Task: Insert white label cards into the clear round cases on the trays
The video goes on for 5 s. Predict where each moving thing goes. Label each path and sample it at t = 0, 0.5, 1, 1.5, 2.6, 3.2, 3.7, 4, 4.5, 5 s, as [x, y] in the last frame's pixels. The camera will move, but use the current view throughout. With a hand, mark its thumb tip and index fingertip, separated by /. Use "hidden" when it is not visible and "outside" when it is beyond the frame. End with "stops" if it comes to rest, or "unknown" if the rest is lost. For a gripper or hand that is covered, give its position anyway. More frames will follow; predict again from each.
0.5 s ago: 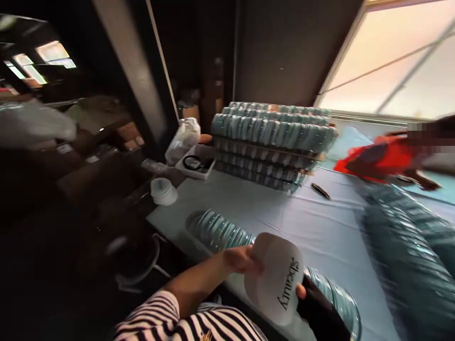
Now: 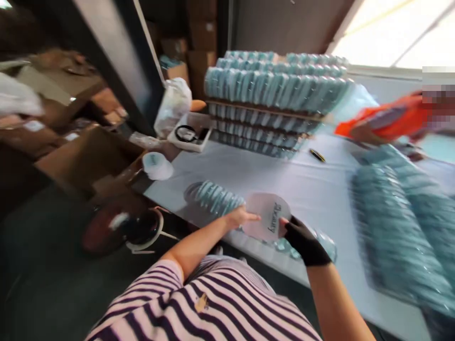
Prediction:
stack of white label cards: [265, 217] [272, 219] [303, 217] [322, 221] [329, 224] [314, 212] [305, 212] [307, 213] [314, 214] [301, 217]
white round label card: [269, 217] [281, 220] [345, 289] [324, 257] hidden hidden hidden hidden hidden hidden
white round label card: hidden hidden [309, 217] [327, 219] [335, 224] [339, 268] [309, 252] hidden hidden hidden
white round label card: hidden hidden hidden hidden hidden [319, 211] [309, 211] [312, 212] [320, 214] [325, 229]
left hand: [264, 224]/[263, 218] [274, 222]/[269, 212] [302, 220]/[300, 213] [319, 223]/[319, 219] [327, 228]/[324, 220] [312, 217]/[309, 210] [305, 215]/[302, 209] [307, 215]/[304, 210] [312, 219]/[309, 211] [303, 220]/[299, 212]
right hand: [284, 223]/[274, 219] [287, 235]/[297, 223] [355, 301]/[352, 300] [329, 271]/[327, 268] unknown

